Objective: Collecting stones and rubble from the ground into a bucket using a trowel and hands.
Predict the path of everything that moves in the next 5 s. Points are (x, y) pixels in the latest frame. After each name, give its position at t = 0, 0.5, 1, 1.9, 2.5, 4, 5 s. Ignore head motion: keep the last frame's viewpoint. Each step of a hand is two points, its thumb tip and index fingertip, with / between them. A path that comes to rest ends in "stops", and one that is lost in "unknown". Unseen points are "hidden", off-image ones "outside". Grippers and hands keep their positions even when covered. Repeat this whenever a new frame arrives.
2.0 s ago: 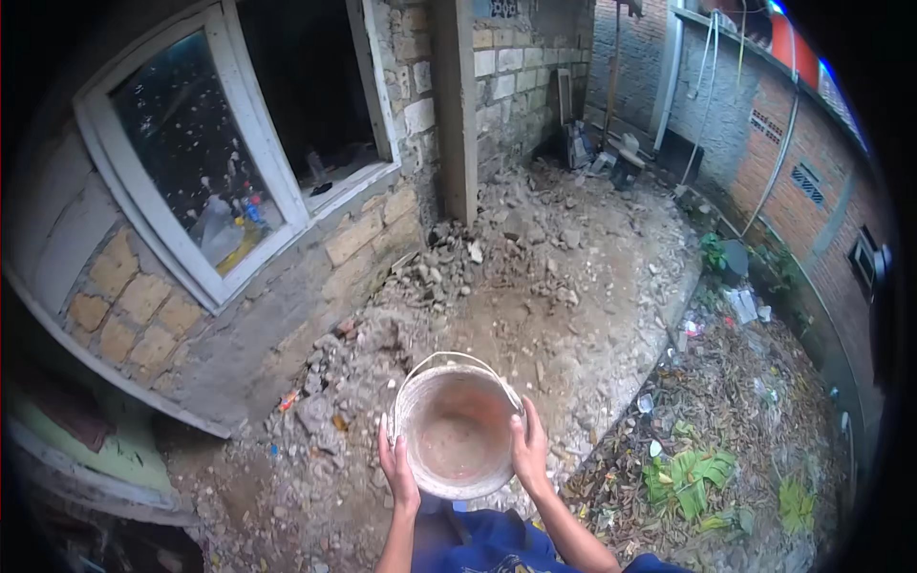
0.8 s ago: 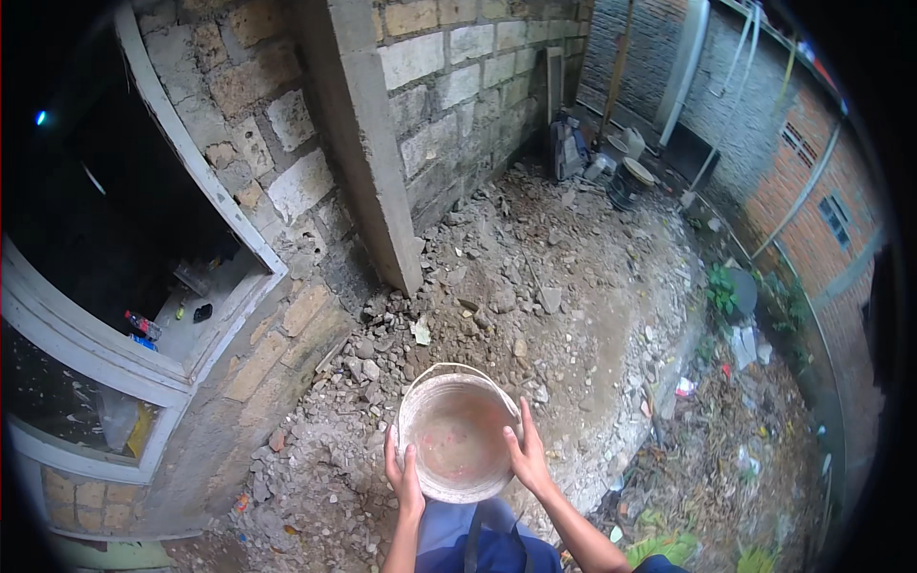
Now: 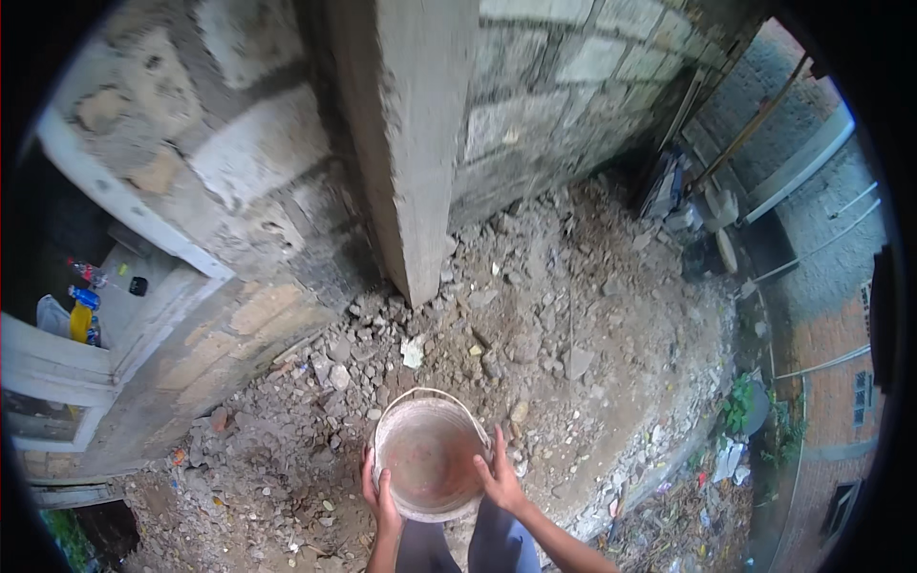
pale plastic bucket: (431, 458) (428, 414) (435, 391) (440, 389) (439, 390) (434, 390) (427, 393)
trowel with yellow and black handle: (484, 354) (484, 354) (482, 348) (493, 357) (452, 390) (477, 337) (467, 351)
left hand: (386, 472)/(373, 449) (409, 426)/(396, 414) (424, 390)/(414, 375) (432, 392)/(428, 376) (430, 391)/(425, 374) (421, 387)/(418, 372) (441, 385)/(438, 370)
right hand: (477, 458)/(503, 426) (452, 404)/(461, 387) (473, 360)/(480, 344) (493, 370)/(499, 367) (462, 409)/(466, 405) (479, 351)/(484, 352) (479, 363)/(488, 361)

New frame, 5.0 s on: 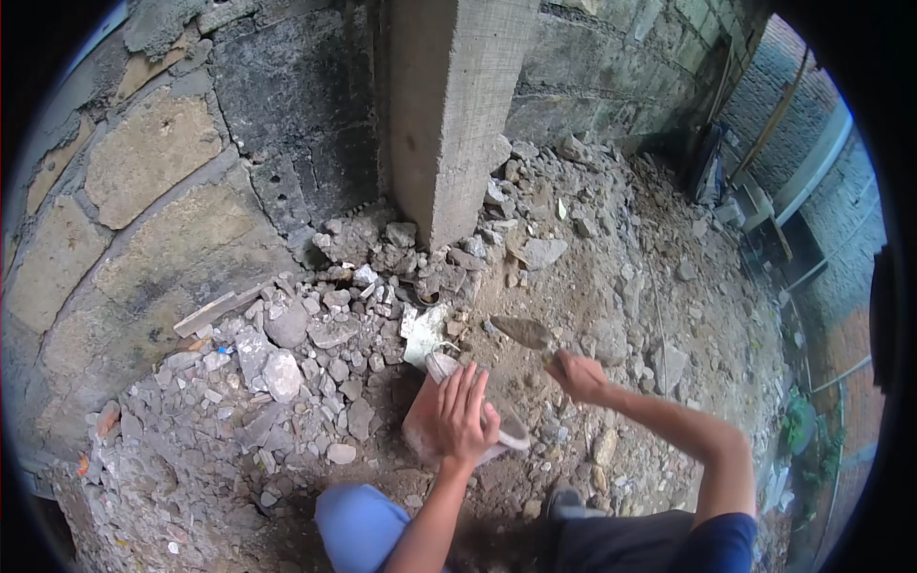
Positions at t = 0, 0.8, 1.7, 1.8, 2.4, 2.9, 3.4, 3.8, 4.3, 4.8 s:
pale plastic bucket: (456, 418) (454, 406) (466, 401) (467, 402) (467, 403) (461, 405) (464, 405) (464, 406) (461, 409) (454, 410)
trowel with yellow and black handle: (533, 337) (530, 309) (529, 296) (522, 314) (509, 286) (516, 337) (525, 333) (535, 298) (525, 376) (526, 318)
left hand: (487, 401)/(482, 370) (455, 417)/(437, 385) (456, 414)/(427, 382) (460, 411)/(432, 380) (446, 407)/(428, 377) (432, 406)/(417, 378) (439, 409)/(429, 378) (439, 410)/(426, 377) (432, 415)/(420, 379) (424, 422)/(411, 386)
right hand: (545, 366)/(557, 364) (533, 355)/(543, 353) (524, 346)/(529, 339) (513, 365)/(516, 362) (499, 343)/(502, 333) (528, 397)/(525, 385) (520, 386)/(522, 381) (522, 355)/(526, 354) (519, 422)/(523, 418) (497, 351)/(488, 331)

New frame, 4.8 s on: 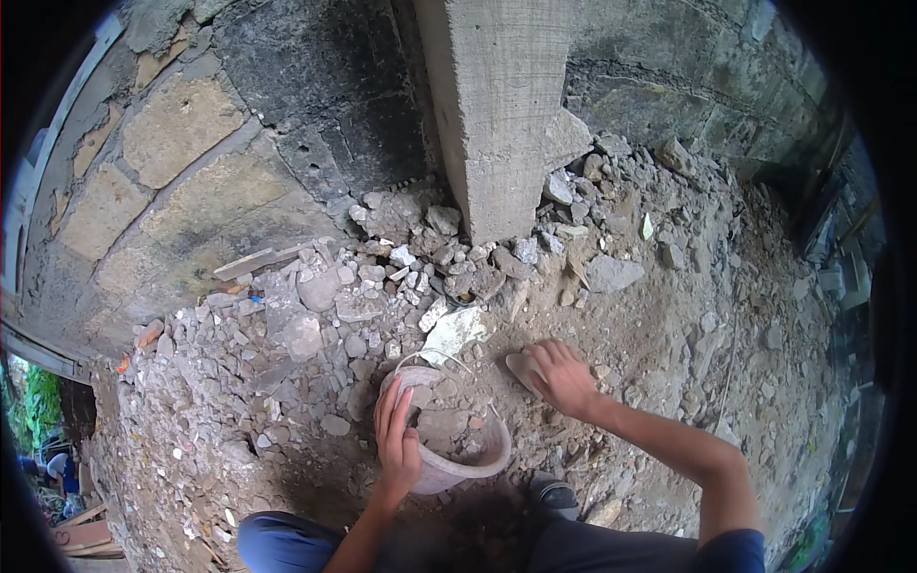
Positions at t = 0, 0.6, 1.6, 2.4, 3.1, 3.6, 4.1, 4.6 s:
trowel with yellow and black handle: (527, 372) (529, 373) (529, 373) (553, 335) (543, 329) (540, 281) (535, 322) (494, 341)
flat pale green slab: (453, 334) (438, 345) hidden (450, 436) stops
brownish square tile fragment: hidden hidden hidden hidden hidden (494, 306) (472, 345) (466, 367)
left hand: (410, 430)/(409, 389) (409, 425)/(404, 390) (407, 447)/(405, 406) (413, 440)/(421, 407) unknown
right hand: (532, 373)/(532, 347) (453, 351)/(448, 318) (472, 442)/(452, 415) (569, 387)/(580, 377) (563, 370)/(572, 367) (552, 322)/(559, 319) (560, 368)/(564, 362) (521, 376)/(526, 365)

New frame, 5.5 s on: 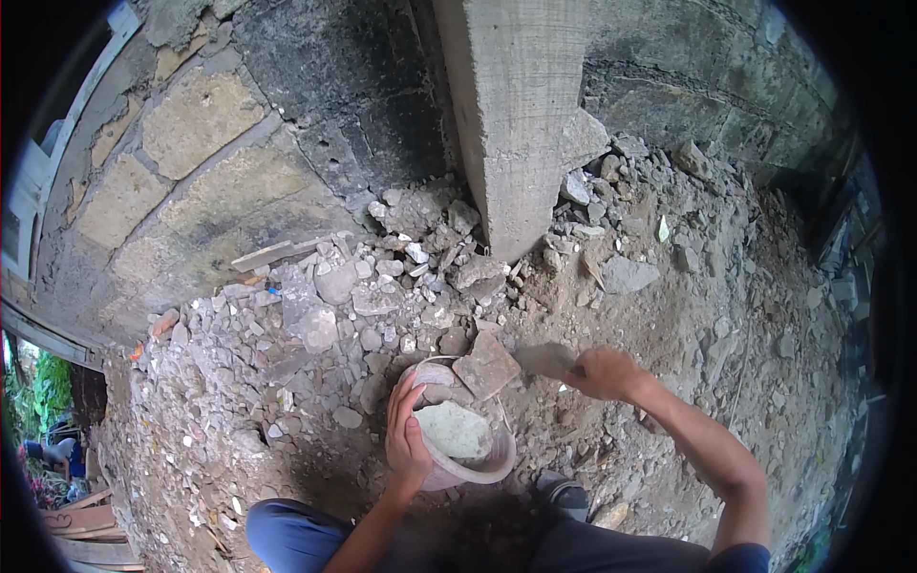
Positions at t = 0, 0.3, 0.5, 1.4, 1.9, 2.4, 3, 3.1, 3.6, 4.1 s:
trowel with yellow and black handle: (552, 362) (544, 368) (529, 363) (529, 403) (486, 418) (575, 332) (583, 293) (580, 298) (610, 304) (538, 344)
brownish square tile fragment: (486, 367) (484, 364) (481, 366) (507, 364) (450, 440) stops
left hand: (412, 415)/(423, 385) (415, 416)/(427, 385) (415, 418)/(426, 387) (413, 417)/(421, 383) (411, 424)/(414, 384) (448, 441)/(452, 411) (441, 434)/(446, 405) stops
right hand: (566, 379)/(580, 380) (559, 387)/(568, 385) (541, 383)/(548, 377) (545, 409)/(550, 409) (532, 440)/(538, 429) (588, 374)/(599, 368) (593, 346)/(598, 338) (586, 350)/(592, 341) (617, 353)/(622, 353) (571, 388)/(575, 376)

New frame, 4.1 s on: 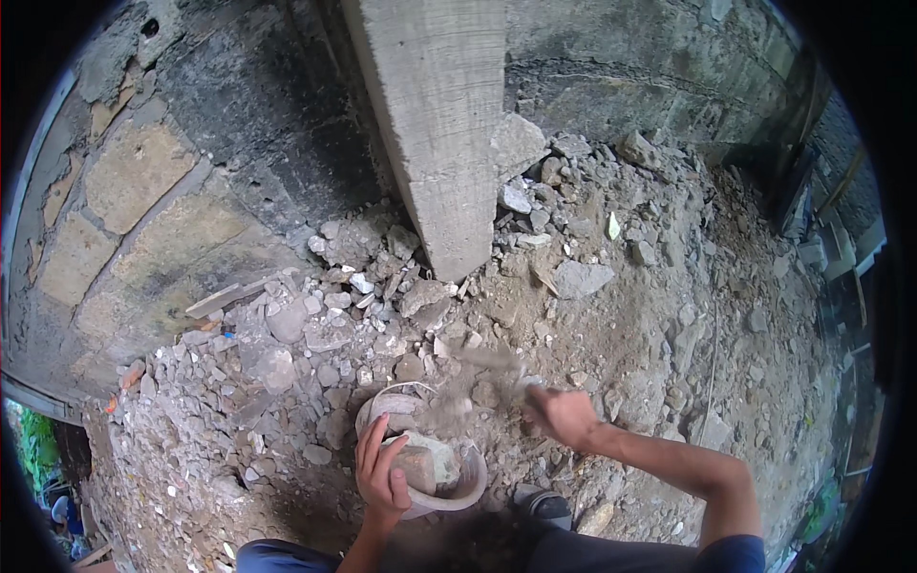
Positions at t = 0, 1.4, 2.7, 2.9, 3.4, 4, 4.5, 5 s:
trowel with yellow and black handle: (494, 362) (570, 323) (530, 408) (519, 406) (457, 412) (456, 420) (467, 403) (433, 422)
flat gray concrete chunk: (582, 279) (550, 320) (481, 393) (468, 403) (430, 436) (411, 431) (433, 428) (423, 442)
left hand: (400, 465)/(403, 437) (404, 474)/(411, 449) (399, 472)/(405, 444) (397, 469)/(404, 443) (398, 467)/(396, 433) (398, 467)/(383, 430) (401, 469)/(385, 433) (398, 467)/(377, 432)
right hand: (534, 401)/(537, 388) (582, 380)/(587, 362) (541, 444)/(548, 431) (540, 431)/(542, 428) (491, 443)/(492, 433) (492, 452)/(497, 438) (492, 421)/(494, 419) (484, 439)/(479, 444)

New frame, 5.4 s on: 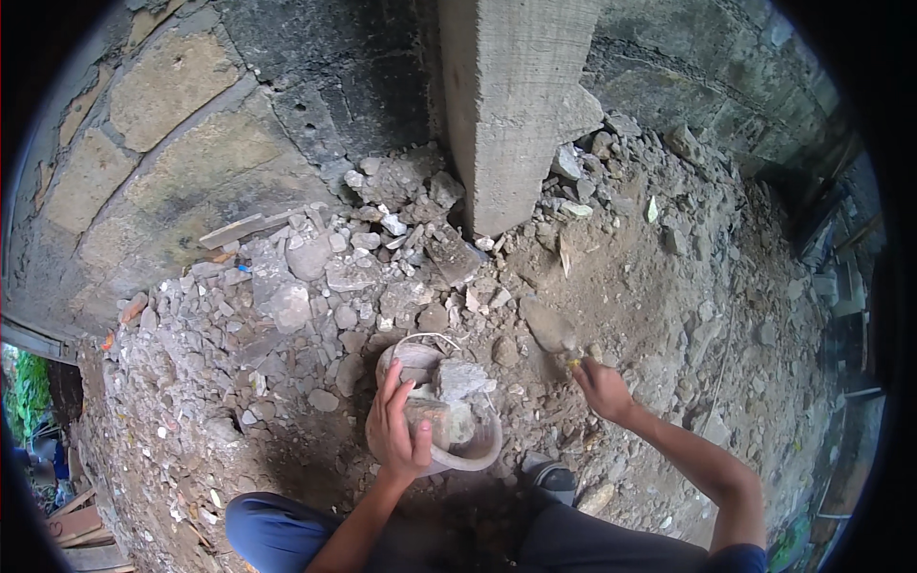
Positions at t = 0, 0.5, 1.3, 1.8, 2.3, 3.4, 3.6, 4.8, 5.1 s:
pale plastic bucket: (437, 408) (434, 414) (418, 435) (420, 440) (408, 425) stops
flat gray concrete chunk: (464, 380) (464, 380) (464, 380) (464, 380) (464, 380) (435, 421) (443, 430) (456, 451) (456, 451)
left hand: (423, 420)/(406, 380) (417, 396)/(392, 349) (361, 406)/(335, 393) (364, 420)/(333, 395) (365, 408)/(331, 377) (432, 456)/(427, 421) (446, 462)/(428, 425) (435, 414)/(433, 387) (429, 410)/(424, 382)
right hand: (570, 372)/(577, 368) (483, 418)/(498, 403) (471, 434)/(476, 418) (478, 423)/(473, 391) (439, 391)/(444, 352) (455, 428)/(463, 400) (465, 437)/(463, 415) (508, 367)/(494, 356) (507, 376)/(499, 356)

